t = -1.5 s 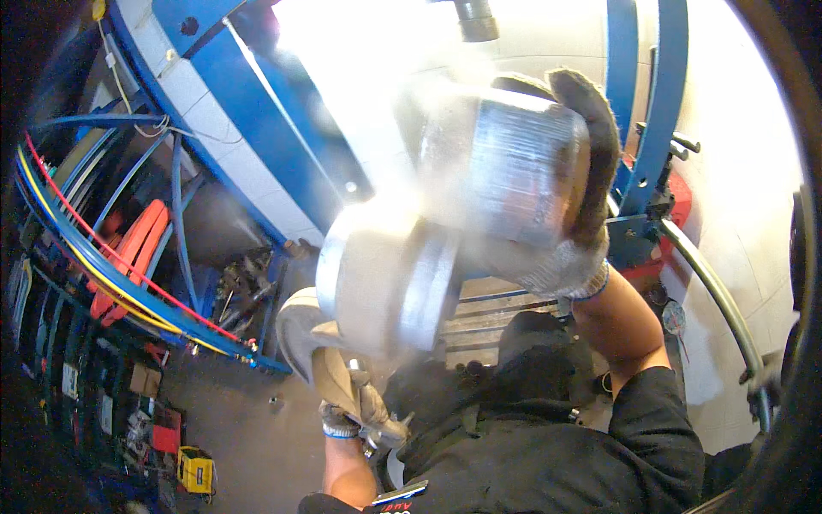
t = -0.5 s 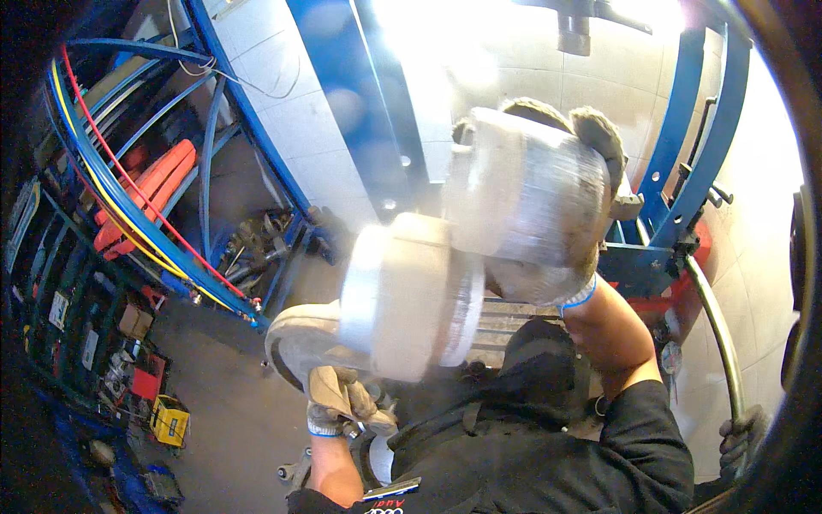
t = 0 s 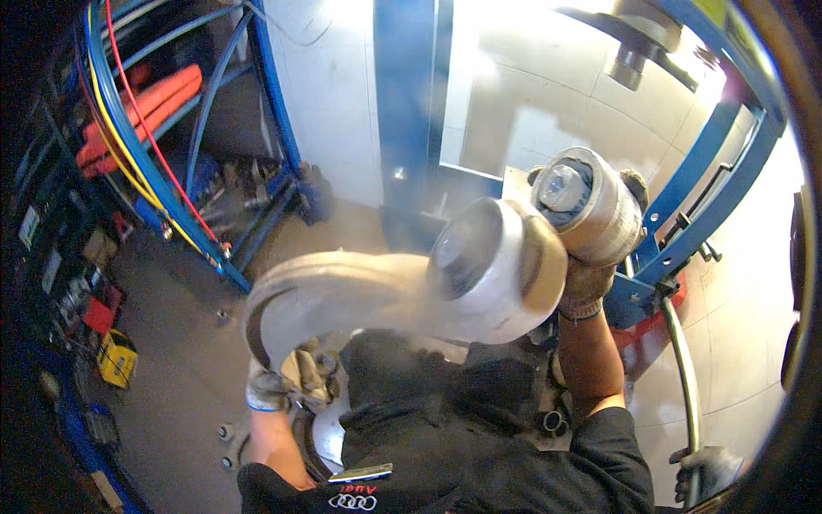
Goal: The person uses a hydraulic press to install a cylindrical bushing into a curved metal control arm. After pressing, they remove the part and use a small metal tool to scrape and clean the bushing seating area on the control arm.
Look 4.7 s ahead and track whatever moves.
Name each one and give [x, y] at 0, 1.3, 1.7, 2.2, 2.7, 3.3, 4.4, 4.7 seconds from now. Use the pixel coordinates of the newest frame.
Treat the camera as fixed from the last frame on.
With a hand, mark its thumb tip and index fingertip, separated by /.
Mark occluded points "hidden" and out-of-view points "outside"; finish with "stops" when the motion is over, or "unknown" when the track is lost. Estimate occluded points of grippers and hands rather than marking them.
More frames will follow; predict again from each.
curved metal control arm: [366, 289] [293, 428] [272, 437] [261, 412] [254, 393] [269, 415] stops
cylindrical metal bushing: [587, 206] [363, 306] [393, 315] [390, 305] [375, 315] [452, 334] [359, 380] [344, 378]
left hand: [285, 387]/[300, 335] [311, 463]/[286, 440] [287, 464]/[266, 452] [268, 425]/[260, 407] [250, 406]/[237, 394] [311, 429]/[287, 414] [310, 429]/[286, 416] [305, 454]/[284, 453]
right hand: [610, 229]/[579, 171] [358, 327]/[368, 281] [401, 310]/[396, 300] [384, 317]/[383, 296] [373, 335]/[381, 296] [443, 347]/[447, 334] [364, 387]/[350, 367] [354, 391]/[342, 365]

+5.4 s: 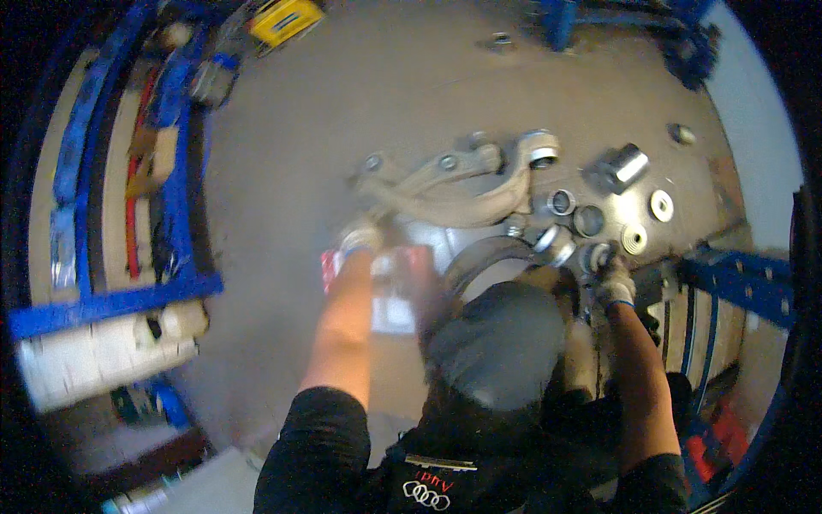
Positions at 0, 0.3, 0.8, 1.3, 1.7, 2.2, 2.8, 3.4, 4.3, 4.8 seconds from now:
cylindrical metal bushing: [596, 258] [601, 259] [611, 265] hidden hidden hidden hidden hidden hidden hidden
straight control arm with ball joint: [434, 168] [434, 184] [534, 368] outside [640, 465] [735, 460] hidden hidden hidden hidden
left hand: [385, 229]/[373, 211] [361, 234]/[363, 225] [317, 274]/[348, 284] [314, 339]/[357, 343] [624, 450]/[611, 490] unknown
right hand: [599, 274]/[611, 260] [591, 269]/[603, 244] [591, 278]/[609, 238] [626, 262]/[646, 196] [626, 381]/[658, 338] [683, 450]/[702, 425] [699, 453]/[716, 426] [729, 459]/[752, 405] unknown

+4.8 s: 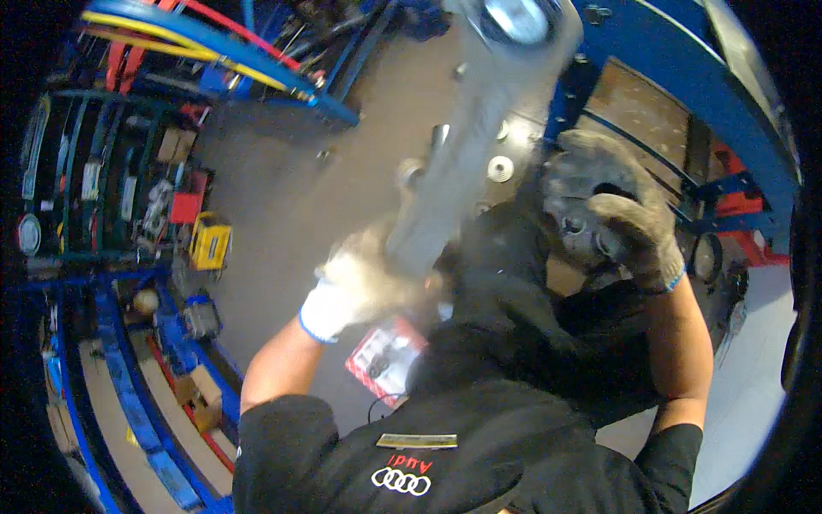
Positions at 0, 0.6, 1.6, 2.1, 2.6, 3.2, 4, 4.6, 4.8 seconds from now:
straight control arm with ball joint: [456, 161] [345, 228] [509, 235] [540, 218] [537, 253] [490, 362] [520, 364] [496, 370] [481, 367]
small thin metal scraper: hidden hidden hidden hidden hidden hidden [580, 365] [561, 355] [546, 355]
left hand: [430, 280]/[396, 235] [256, 215]/[334, 178] [512, 244]/[550, 216] [544, 242]/[555, 227] [539, 253]/[544, 230] [476, 361]/[485, 339] [508, 368]/[527, 331] [519, 355]/[542, 311] [479, 370]/[509, 325]
right hand: [594, 207]/[570, 148] [507, 306]/[478, 253] [540, 322]/[573, 262] [564, 293]/[566, 283] [621, 271]/[614, 256] [565, 209]/[566, 205] [623, 368]/[598, 356] [600, 377]/[580, 358] [587, 379]/[569, 360]

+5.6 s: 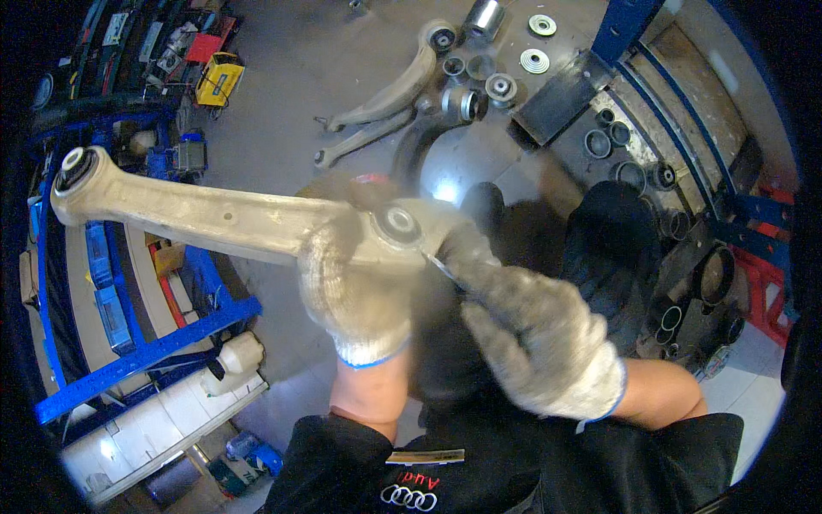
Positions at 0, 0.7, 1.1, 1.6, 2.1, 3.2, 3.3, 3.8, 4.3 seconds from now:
straight control arm with ball joint: [289, 229] [291, 226] [282, 231] [276, 230] [284, 229] [272, 242] stops
small thin metal scraper: [437, 263] [423, 272] [438, 271] [418, 271] [412, 251] [418, 280] [416, 283] [427, 288] [431, 288]
left hand: [316, 229]/[343, 182] [302, 223]/[323, 180] [315, 241]/[336, 184] [316, 235]/[329, 191] [321, 224]/[322, 187] [305, 257]/[335, 202] [310, 250]/[335, 194] [304, 257]/[318, 193] [307, 263]/[330, 195]
right hand: [474, 315]/[458, 273] [442, 316]/[439, 264] [470, 304]/[459, 272] [432, 306]/[423, 281] [422, 311]/[416, 282] [428, 311]/[411, 315] [416, 313]/[409, 300] [444, 311]/[441, 331] [451, 303]/[448, 333]

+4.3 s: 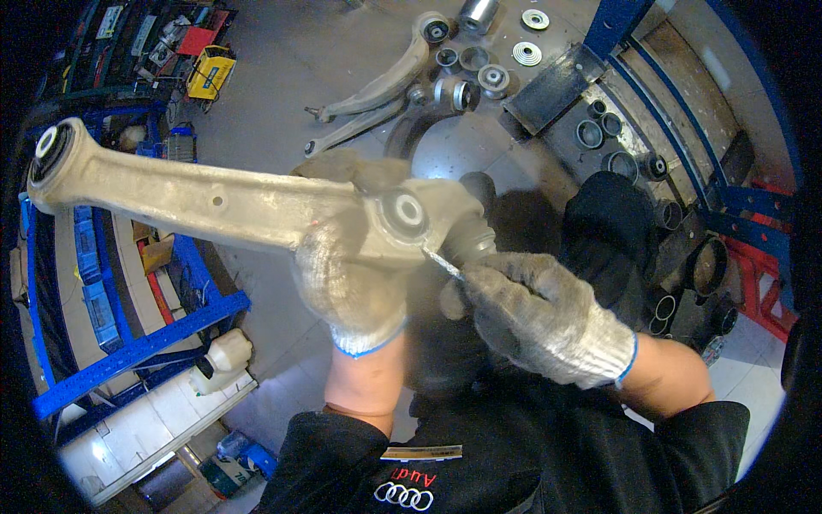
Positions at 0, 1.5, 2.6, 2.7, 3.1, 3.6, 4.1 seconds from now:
straight control arm with ball joint: [283, 212] [310, 194] [288, 179] [288, 180] [301, 180] [332, 198] [332, 177]
small thin metal scraper: [444, 263] [450, 248] [411, 199] [409, 197] [429, 200] [482, 277] [480, 268]
left hand: [318, 231]/[343, 162] [300, 186]/[335, 158] [292, 161]/[317, 147] [292, 161]/[317, 147] [313, 168]/[335, 143] [319, 221]/[356, 153] [323, 210]/[357, 153]
right hand: [467, 277]/[462, 311] [482, 274]/[473, 253] [439, 219]/[434, 205] [436, 220]/[431, 206] [460, 235]/[453, 217] [524, 284]/[524, 251] [507, 255]/[516, 260]

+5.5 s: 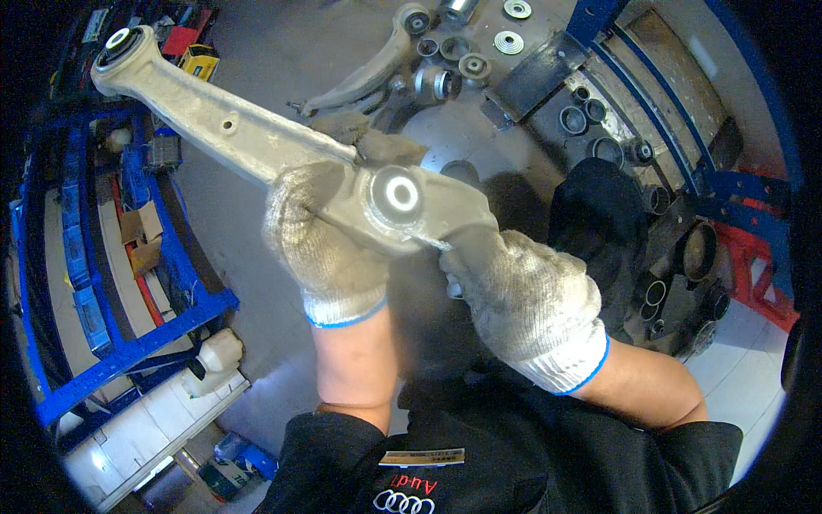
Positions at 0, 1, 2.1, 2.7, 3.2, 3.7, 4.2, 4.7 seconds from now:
straight control arm with ball joint: [308, 161] [313, 166] [292, 181] [285, 183] [271, 190] [271, 189] [276, 190] [274, 197]
small thin metal scraper: [430, 242] [439, 254] [446, 228] [429, 210] [415, 196] [441, 185] [428, 211] [432, 202]
left hand: [287, 181]/[334, 128] [301, 198]/[347, 142] [311, 193]/[333, 127] [309, 191]/[329, 135] [294, 172]/[308, 136] [306, 176]/[311, 138] [265, 169]/[293, 144] [338, 185]/[323, 153]
right hand: [469, 274]/[469, 262] [461, 247]/[475, 201] [477, 275]/[483, 245] [538, 241]/[486, 188] [455, 244]/[448, 214] [464, 224]/[457, 205] [458, 246]/[454, 227] [456, 236]/[449, 227]

